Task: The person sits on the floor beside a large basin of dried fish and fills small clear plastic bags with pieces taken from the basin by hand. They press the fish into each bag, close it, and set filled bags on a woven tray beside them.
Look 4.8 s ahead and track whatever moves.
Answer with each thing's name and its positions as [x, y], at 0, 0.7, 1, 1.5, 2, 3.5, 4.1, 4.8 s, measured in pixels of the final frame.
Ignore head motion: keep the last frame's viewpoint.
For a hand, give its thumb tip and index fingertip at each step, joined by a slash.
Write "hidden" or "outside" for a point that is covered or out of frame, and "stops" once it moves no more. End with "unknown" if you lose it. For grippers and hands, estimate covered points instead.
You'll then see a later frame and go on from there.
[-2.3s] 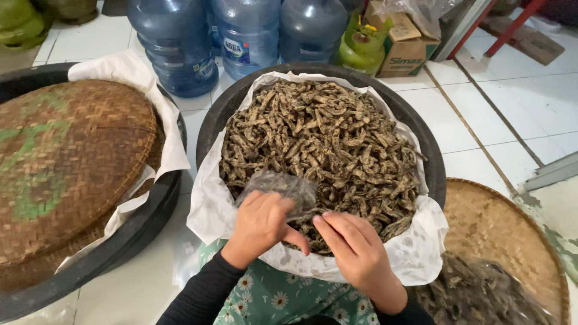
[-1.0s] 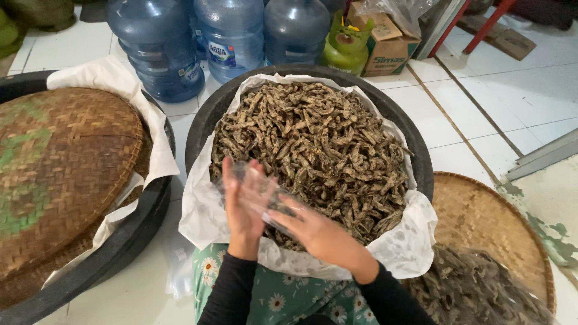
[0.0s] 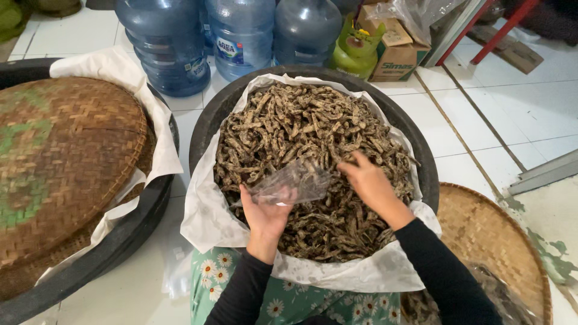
small clear plastic bag: [291, 184] [296, 193] [299, 192] [294, 191] [302, 198] [289, 194] [280, 198] [266, 190]
handful of dried fish: hidden [338, 160] [333, 160] [298, 188] [287, 192] [277, 188] [273, 188] [254, 186]
left hand: [241, 186]/[269, 178] [253, 194]/[283, 184] [255, 195]/[288, 187] [254, 196]/[284, 184] [254, 189]/[267, 168] [258, 191]/[270, 182] [261, 193]/[273, 187] [234, 191]/[247, 180]
right hand: [348, 176]/[340, 165] [350, 174]/[353, 147] [348, 176]/[348, 153] [327, 208]/[312, 191] [337, 236]/[312, 212] [341, 231]/[337, 221] [311, 233]/[295, 220] [309, 205]/[309, 197]

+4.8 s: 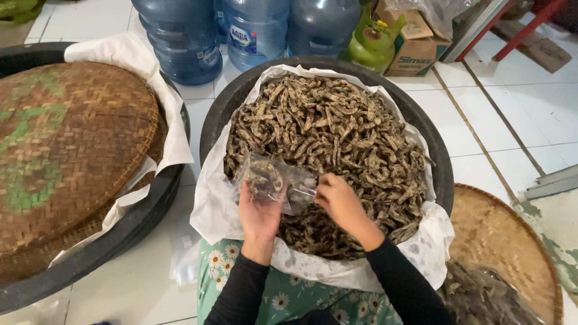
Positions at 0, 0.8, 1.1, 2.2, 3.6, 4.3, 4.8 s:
small clear plastic bag: [275, 183] [300, 185] [292, 186] [290, 186] [282, 185] [272, 181] [296, 186]
left hand: [244, 183]/[256, 172] [275, 185]/[291, 180] [269, 186]/[288, 179] [270, 183]/[287, 175] [260, 183]/[275, 170] [243, 177]/[258, 164] [281, 187]/[296, 180]
right hand: [318, 200]/[319, 192] [325, 205]/[328, 196] [316, 217]/[309, 196] [339, 221]/[342, 215] [317, 227]/[304, 219] [313, 207]/[318, 199] [328, 208]/[333, 203]

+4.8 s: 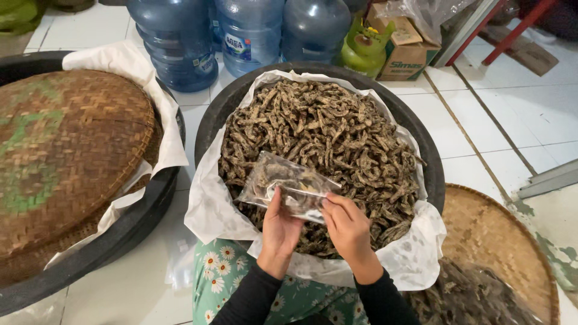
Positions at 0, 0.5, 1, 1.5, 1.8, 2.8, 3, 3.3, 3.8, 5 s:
small clear plastic bag: [289, 187] [333, 178] [444, 210] [491, 272] [450, 321] [412, 301] [414, 303] [425, 311] hidden hidden
small clear plastic bag: hidden hidden hidden hidden hidden hidden hidden hidden [181, 254] [260, 217]
left hand: [275, 189]/[290, 181] [316, 175]/[340, 173] [410, 189]/[436, 194] [496, 275]/[496, 278] [425, 268]/[423, 269] [289, 238]/[296, 240] [214, 230]/[217, 225] [128, 245]/[114, 246] [191, 233]/[160, 233] [247, 236]/[239, 229]
right hand: [321, 208]/[325, 202] [358, 226]/[367, 205] [465, 246]/[477, 242] [478, 305]/[507, 283] outside [400, 299]/[428, 291] [404, 306]/[429, 297] [427, 323]/[438, 316] [438, 267]/[458, 265] [375, 239]/[390, 225]

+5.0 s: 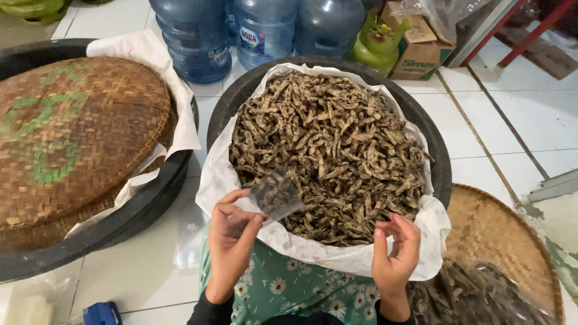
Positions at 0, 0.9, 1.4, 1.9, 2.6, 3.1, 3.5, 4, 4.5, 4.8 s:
small clear plastic bag: [267, 200] [305, 222] [299, 209] [312, 211] [305, 177] [307, 185] [306, 184] [315, 181] [309, 184] [313, 181]
handful of dried fish: hidden hidden hidden hidden hidden hidden [350, 211] [398, 134] [339, 164] [347, 159]
left hand: [254, 218]/[247, 211] [325, 251]/[312, 230] [316, 315]/[294, 259] [312, 230]/[301, 184] [264, 158]/[270, 159] [271, 168]/[283, 171] [272, 173]/[288, 175] [277, 184]/[302, 183] stops
right hand: [380, 231]/[396, 217] [341, 258]/[335, 236] [305, 278]/[306, 237] [310, 233]/[302, 204] [333, 246]/[317, 217] [340, 223]/[327, 215] [348, 216]/[337, 206] [395, 153]/[411, 132] [352, 175]/[349, 160] [373, 168]/[373, 161]

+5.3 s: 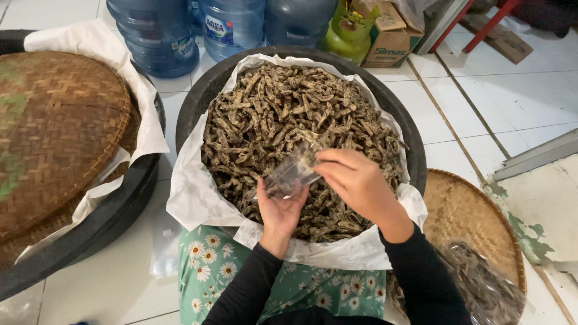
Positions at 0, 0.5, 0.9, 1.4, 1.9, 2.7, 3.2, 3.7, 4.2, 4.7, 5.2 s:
small clear plastic bag: [291, 174] [289, 177] [290, 177] [290, 183] [282, 173] [272, 169] [279, 176] [292, 184] [289, 186] [284, 184] [252, 171]
handful of dried fish: [312, 153] [320, 162] [302, 165] [279, 177] [280, 173] [271, 169] [272, 172] hidden hidden hidden hidden
dried fish piece: hidden hidden hidden hidden hidden hidden [339, 210] [290, 191] hidden hidden hidden
left hand: [258, 181]/[283, 175] [256, 180]/[281, 173] [254, 181]/[280, 169] [244, 172]/[263, 163] [257, 171]/[272, 164] [250, 170]/[268, 159] [250, 176]/[271, 166] [248, 178]/[265, 165] [254, 175]/[269, 163] [262, 179]/[278, 167] [227, 171]/[238, 162]
right hand: [323, 171]/[321, 163] [350, 158]/[353, 153] [327, 178]/[322, 170] [331, 217]/[324, 208] [318, 202]/[310, 190] [312, 211]/[309, 194] [348, 219]/[365, 209] [325, 212]/[331, 213] [307, 214]/[309, 200] [300, 218]/[290, 203] [310, 211]/[295, 202]

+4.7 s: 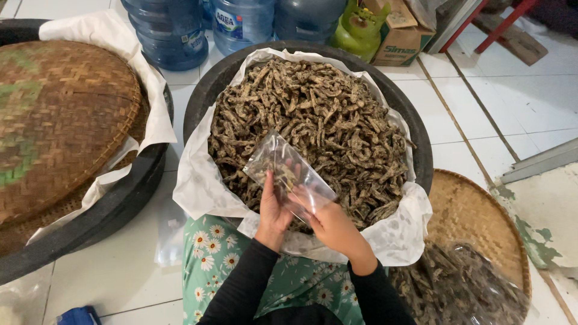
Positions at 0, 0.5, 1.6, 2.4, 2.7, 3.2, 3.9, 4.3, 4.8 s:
small clear plastic bag: [289, 178] [258, 165] [286, 177] [261, 162] [266, 163] [282, 169] [278, 167] [288, 172] [279, 170]
small bunch of dried fish: hidden hidden hidden hidden [320, 169] [320, 168] [324, 182] [296, 172] hidden
left hand: [267, 173]/[284, 162] [233, 163]/[244, 155] [266, 174]/[279, 172] [235, 160]/[248, 151] [240, 160]/[252, 153] [260, 167]/[274, 160] [251, 164]/[270, 155] [271, 170]/[285, 165] [271, 171]/[283, 166]
right hand: [304, 212]/[294, 197] [314, 207]/[299, 197] [314, 201]/[300, 184] [295, 186]/[286, 172] [328, 170]/[326, 155] [329, 176]/[337, 157] [330, 191]/[337, 177] [312, 189]/[315, 172] [303, 193]/[296, 180]

